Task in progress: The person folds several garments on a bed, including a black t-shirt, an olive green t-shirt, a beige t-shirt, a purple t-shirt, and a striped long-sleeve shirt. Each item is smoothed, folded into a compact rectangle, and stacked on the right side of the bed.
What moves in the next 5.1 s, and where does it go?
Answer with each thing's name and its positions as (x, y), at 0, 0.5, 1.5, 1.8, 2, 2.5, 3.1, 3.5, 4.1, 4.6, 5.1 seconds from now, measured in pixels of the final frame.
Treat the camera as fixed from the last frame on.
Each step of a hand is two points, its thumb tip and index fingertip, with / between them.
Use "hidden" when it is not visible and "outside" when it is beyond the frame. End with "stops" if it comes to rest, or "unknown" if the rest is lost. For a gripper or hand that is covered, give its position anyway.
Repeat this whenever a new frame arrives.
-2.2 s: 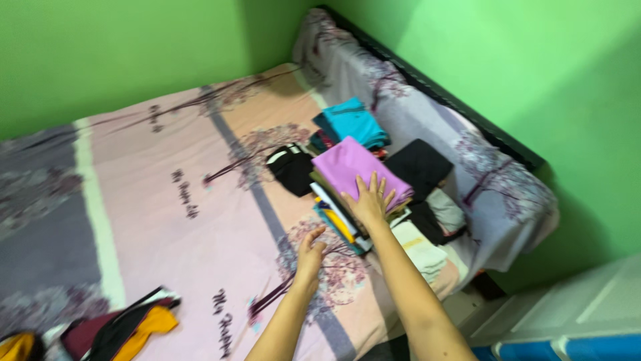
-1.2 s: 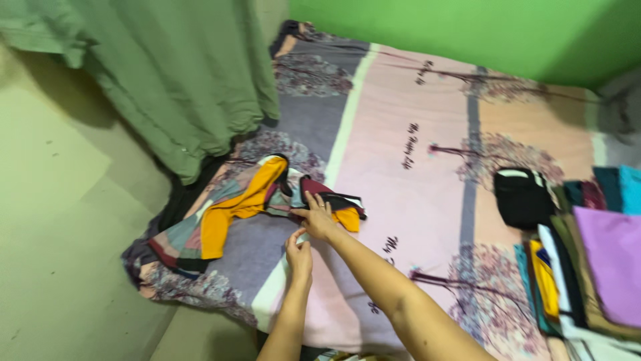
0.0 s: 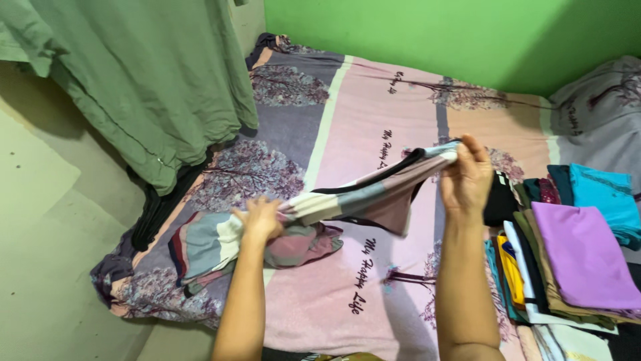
navy, maroon and white striped tank top: (356, 199) (292, 219) (368, 208) (369, 227) (374, 230) (377, 229) (402, 249) (403, 257) (409, 254) (380, 250) (347, 241)
grey and pink striped shirt with orange sleeves: (275, 249) (351, 256) (351, 256) (351, 256) (351, 256) (351, 256) (351, 256) (351, 256) (351, 256) (310, 240) (239, 236)
left hand: (281, 225)/(283, 203) (319, 190)/(326, 179) (341, 207)/(346, 199) (354, 225)/(355, 217) (364, 222)/(362, 219) (349, 207)/(352, 208) (335, 201)/(341, 201) (401, 254)/(401, 234) (378, 225)/(379, 211) (311, 256)/(320, 223) (262, 263)/(246, 221)
right hand: (460, 146)/(466, 136) (362, 208)/(369, 174) (446, 193)/(451, 190) (358, 238)/(363, 233) (371, 231)/(367, 237) (422, 232)/(415, 230) (507, 232)/(505, 235) (407, 253)/(416, 244) (485, 232)/(484, 234) (397, 255)/(405, 244) (382, 235)/(385, 221)

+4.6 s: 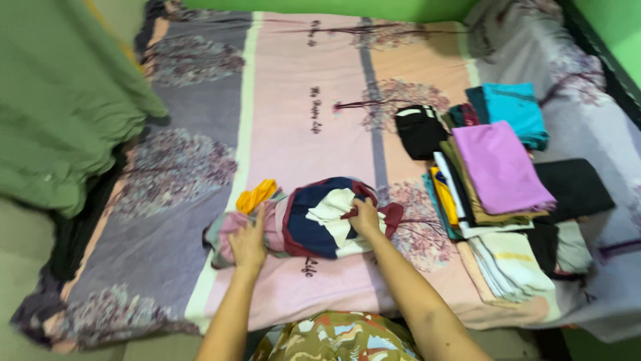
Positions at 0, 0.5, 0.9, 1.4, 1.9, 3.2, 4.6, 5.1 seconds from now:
navy, maroon and white striped tank top: (333, 217) (295, 217) (302, 219) (319, 204) (325, 219) (332, 217) (340, 195) (335, 233)
grey and pink striped shirt with orange sleeves: (240, 231) (163, 245) stops
left hand: (259, 243)/(259, 207) (208, 263)/(178, 225) (311, 210)/(306, 209) (254, 165)/(258, 167) (321, 213)/(304, 209) (319, 213)/(325, 202) (255, 197)/(257, 144) (277, 215)/(287, 221)
right hand: (347, 218)/(352, 206) (323, 204)/(324, 190) (336, 187)/(335, 175) (377, 157)/(381, 150) (327, 218)/(336, 215) (337, 180)/(337, 182) (439, 176)/(442, 163) (379, 195)/(380, 188)

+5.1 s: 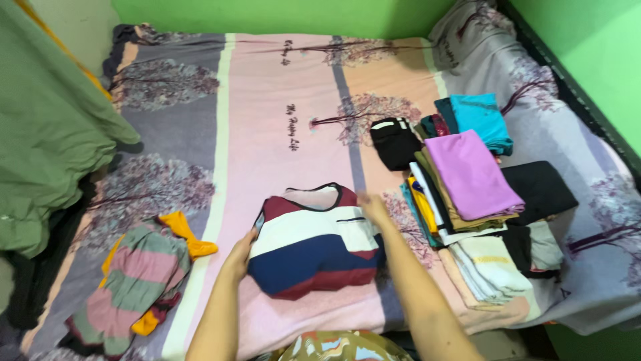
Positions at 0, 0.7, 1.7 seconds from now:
navy, maroon and white striped tank top: (316, 241) (303, 231) (298, 202)
left hand: (255, 229)/(266, 234) (214, 215)/(218, 214) (143, 213)/(138, 201)
right hand: (355, 199)/(356, 192) (383, 199)/(379, 204) (447, 146)/(459, 146)

